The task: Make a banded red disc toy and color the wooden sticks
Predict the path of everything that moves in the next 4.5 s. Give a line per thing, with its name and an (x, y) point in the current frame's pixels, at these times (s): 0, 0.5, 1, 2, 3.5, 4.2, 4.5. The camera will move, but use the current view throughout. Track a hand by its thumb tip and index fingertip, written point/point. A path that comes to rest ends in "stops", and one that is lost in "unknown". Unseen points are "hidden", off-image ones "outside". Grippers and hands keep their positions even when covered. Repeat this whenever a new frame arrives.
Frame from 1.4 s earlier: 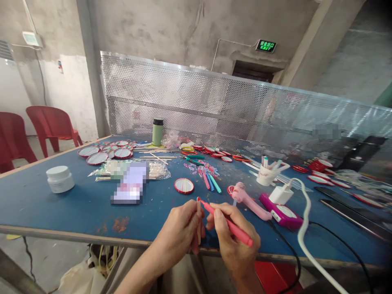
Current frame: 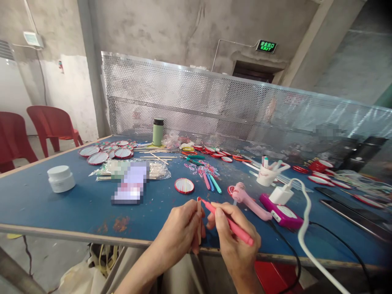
right hand: (218, 208)/(212, 209) (219, 209)/(212, 209) (217, 210)/(209, 210) (217, 211)/(209, 211) (217, 208)/(211, 209) (219, 209)/(212, 210) (224, 207)/(218, 203)

